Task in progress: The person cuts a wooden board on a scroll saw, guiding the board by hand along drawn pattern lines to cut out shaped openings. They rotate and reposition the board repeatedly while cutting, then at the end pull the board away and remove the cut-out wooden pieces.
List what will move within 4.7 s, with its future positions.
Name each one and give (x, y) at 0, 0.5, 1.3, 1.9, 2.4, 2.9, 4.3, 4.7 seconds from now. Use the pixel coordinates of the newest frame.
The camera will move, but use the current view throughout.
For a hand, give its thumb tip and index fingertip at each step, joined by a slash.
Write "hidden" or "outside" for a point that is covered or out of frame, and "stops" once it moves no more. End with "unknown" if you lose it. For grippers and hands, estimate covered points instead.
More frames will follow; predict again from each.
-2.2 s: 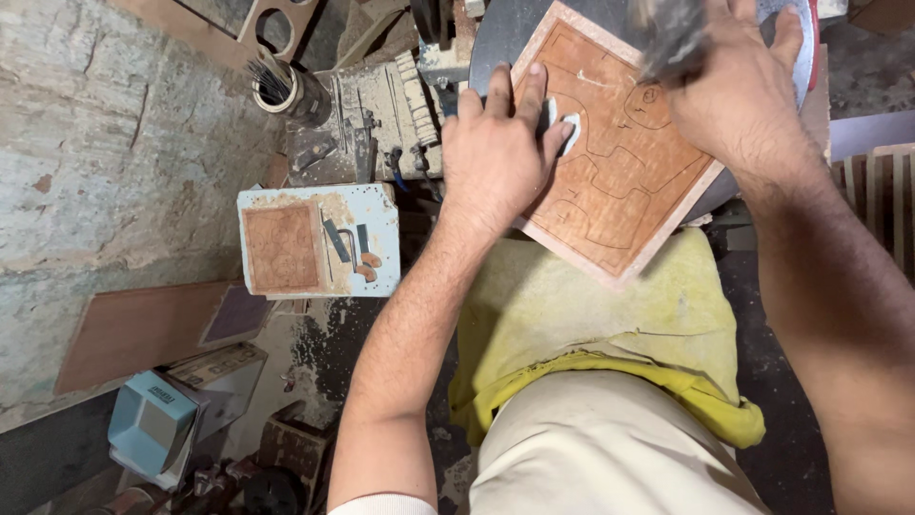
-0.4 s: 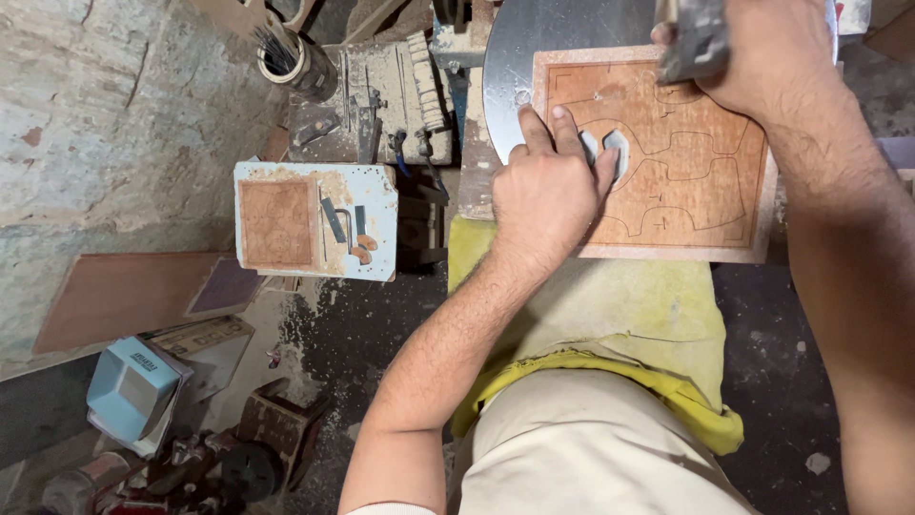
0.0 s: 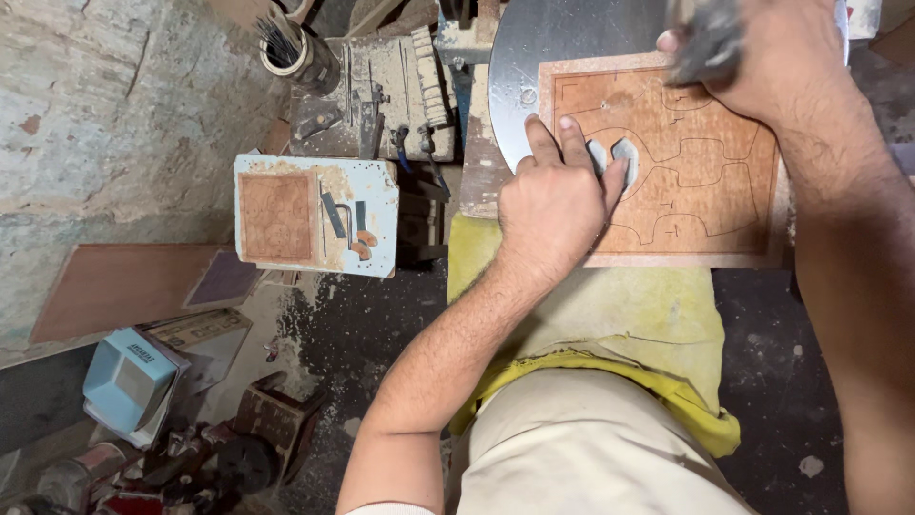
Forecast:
wooden board with drawn pattern and two cut-out holes: (661, 160) (657, 151) (657, 141) (646, 124) (639, 113) (624, 99) (613, 69) (617, 55)
left hand: (619, 164)/(561, 117) (618, 155)/(562, 108) (613, 135)/(562, 83) (600, 115)/(566, 49) (596, 98)/(578, 26) (603, 80)/(584, 32) unknown
right hand: (672, 51)/(714, 34) (678, 43)/(717, 33) (704, 34)/(715, 13) (702, 33)/outside (721, 52)/(711, 43) (710, 78)/(708, 47) (718, 58)/(709, 39) (732, 68)/(723, 26)

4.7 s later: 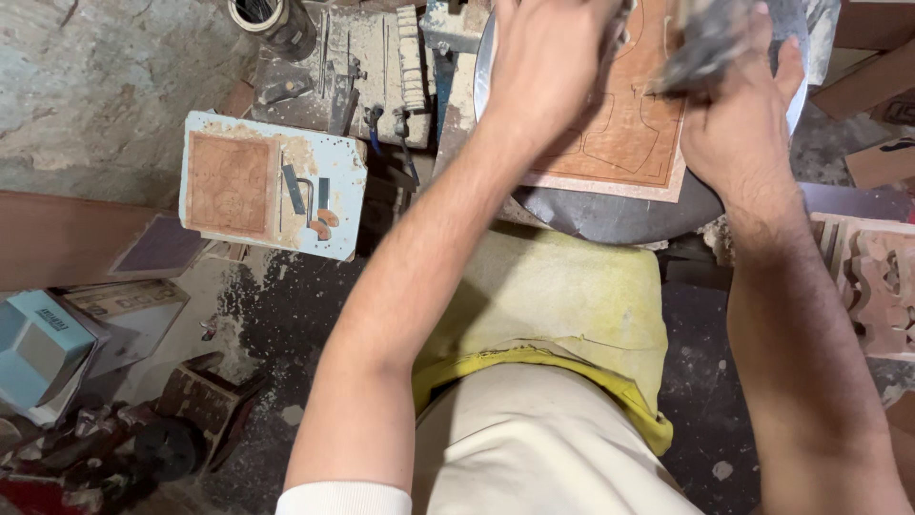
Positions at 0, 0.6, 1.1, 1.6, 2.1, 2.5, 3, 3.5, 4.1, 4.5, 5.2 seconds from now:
wooden board with drawn pattern and two cut-out holes: (600, 64) (598, 69) (601, 60) (605, 56) (616, 49) (627, 40) (637, 37) (665, 32) (684, 40) (688, 41) (687, 31)
left hand: (594, 50)/(596, 22) (603, 181)/(581, 106) (610, 172)/(590, 91) (609, 166)/(595, 82) (597, 157)/(598, 71) (586, 144)/(597, 60) (582, 124)/(589, 46) (580, 95)/(591, 31) (584, 111)/(577, 47) (587, 100)/(584, 35) (587, 95)/(584, 29)
right hand: (702, 93)/(699, 52) (710, 94)/(703, 79) (711, 87)/(697, 53) (712, 82)/(711, 29) (720, 88)/(725, 28) (709, 90)/(717, 59) (700, 102)/(737, 38) (687, 116)/(744, 63) (682, 122)/(743, 84) (682, 123)/(747, 75) (677, 113)/(737, 80)

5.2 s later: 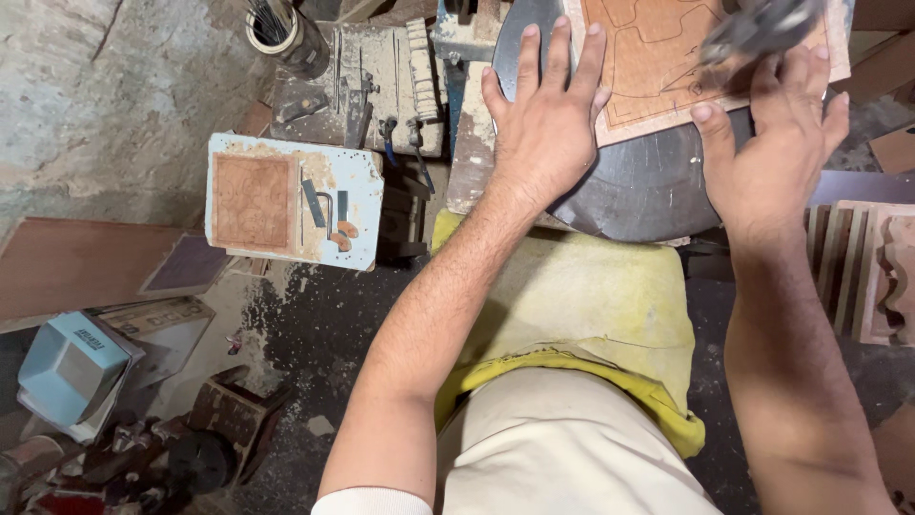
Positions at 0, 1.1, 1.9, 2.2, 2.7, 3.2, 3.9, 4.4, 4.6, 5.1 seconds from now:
wooden board with drawn pattern and two cut-out holes: (701, 26) (700, 36) (698, 32) (682, 30) (632, 33) (582, 54) (578, 56) stops
left hand: (600, 95)/(595, 31) (598, 106)/(585, 41) (595, 101)/(586, 39) (593, 110)/(578, 48) (602, 150)/(572, 83) (615, 212)/(597, 158) (608, 180)/(618, 78) (613, 177)/(618, 74) (615, 173)/(618, 72) (621, 166)/(618, 67)
right hand: (694, 108)/(755, 70) (694, 106)/(758, 56) (680, 119)/(765, 71) (618, 137)/(732, 75) (638, 144)/(704, 59) (674, 112)/(683, 87) (683, 113)/(684, 61) (689, 103)/(681, 72) (690, 103)/(680, 80) (692, 96)/(685, 75)

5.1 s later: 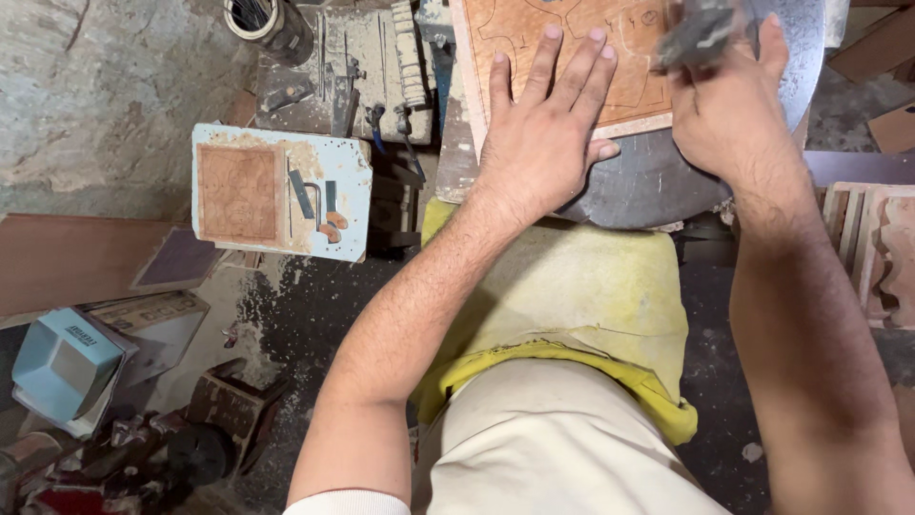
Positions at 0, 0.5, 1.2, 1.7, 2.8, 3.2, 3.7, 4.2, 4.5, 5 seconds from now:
wooden board with drawn pattern and two cut-out holes: (563, 31) (565, 29) (560, 31) (555, 35) (547, 36) (540, 37) (537, 40) (541, 42) (537, 50) (534, 88)
left hand: (612, 151)/(608, 48) (616, 147)/(608, 45) (623, 140)/(606, 39) (627, 134)/(604, 36) (636, 119)/(600, 37) (637, 126)/(598, 36) (621, 47)/outside (615, 36)/outside (612, 45)/outside (591, 69)/(601, 6)
right hand: (684, 77)/(677, 55) (687, 71)/(679, 57) (694, 66)/(678, 54) (702, 70)/(694, 65) (705, 62)/(698, 63) (693, 57)/(691, 54) (688, 35)/(683, 20) (647, 101)/(708, 41) (610, 124)/(688, 56) (631, 132)/(675, 48)

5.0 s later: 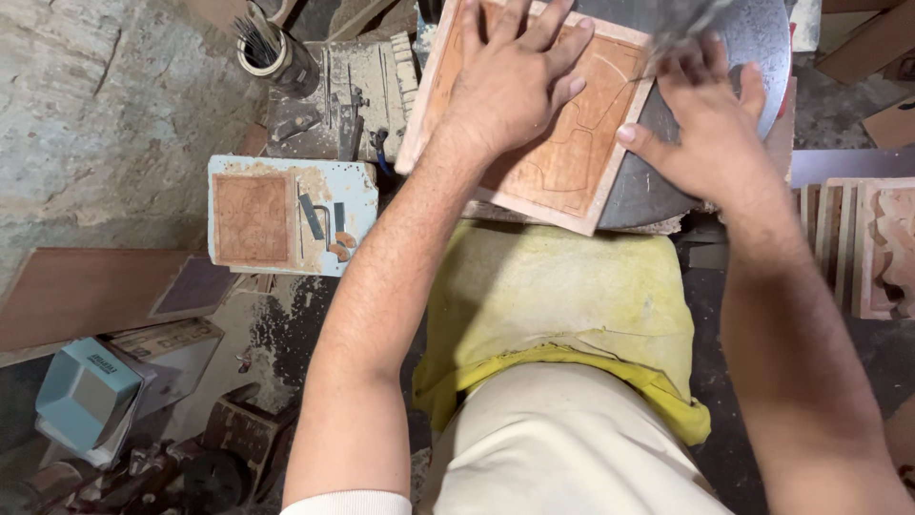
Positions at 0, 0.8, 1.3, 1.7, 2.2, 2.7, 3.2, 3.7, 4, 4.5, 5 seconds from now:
wooden board with drawn pattern and two cut-out holes: (526, 103) (554, 154) (557, 146) (558, 146) (557, 139) (558, 132) (557, 127) (557, 123) (557, 117) (557, 111) (558, 108)
left hand: (579, 83)/(584, 25) (491, 204)/(414, 160) (492, 208)/(485, 185) (494, 207)/(488, 186) (493, 197)/(484, 176) (493, 191)/(484, 170) (492, 181)/(482, 160) (489, 176)/(476, 155) (489, 167)/(479, 149) (486, 155)/(479, 139) (488, 159)/(480, 143)
right hand: (621, 139)/(658, 59) (658, 124)/(648, 48) (661, 119)/(648, 44) (661, 118)/(650, 51) (662, 113)/(649, 19) (666, 97)/(655, 33) (661, 85)/(657, 8) (669, 81)/(657, 34) (675, 79)/(667, 43) (676, 71)/(668, 32) (681, 76)/(662, 55)

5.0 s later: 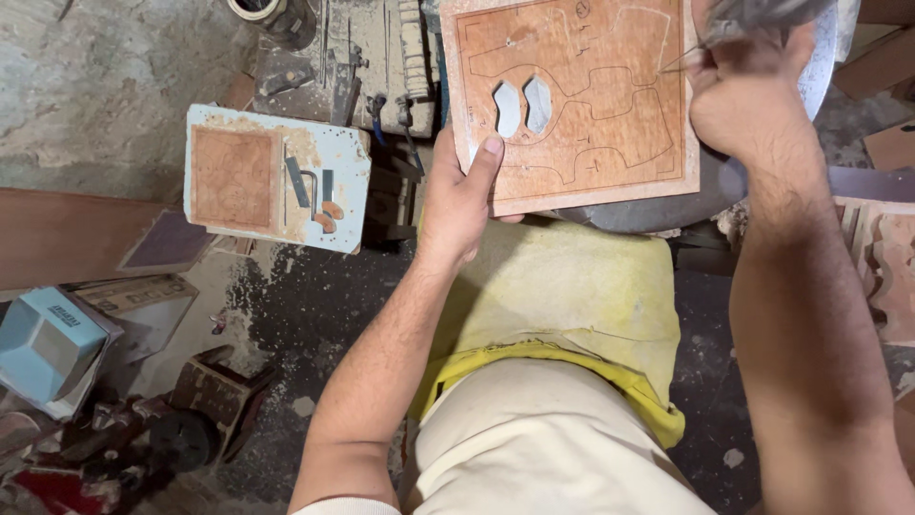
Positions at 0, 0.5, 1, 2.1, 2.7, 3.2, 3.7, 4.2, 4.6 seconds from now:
wooden board with drawn pattern and two cut-out holes: (570, 94) (575, 98) (583, 119) (618, 152) (632, 160) (638, 161) (638, 156) (645, 153) (645, 149)
left hand: (493, 143)/(485, 124) (508, 157)/(441, 90) (594, 61)/(621, 16) (608, 77)/(639, 33) (605, 91)/(629, 37) (608, 93)/(626, 38) (604, 102)/(622, 46) (601, 104)/(624, 46) (602, 94)/(627, 40)
right hand: (703, 74)/(686, 49) (695, 67)/(693, 9) (687, 78)/(687, 50) (688, 59)/(723, 19) (666, 223)/(737, 176) (601, 296)/(704, 195) (628, 301)/(716, 184) (649, 300)/(724, 170) (656, 291)/(731, 161)

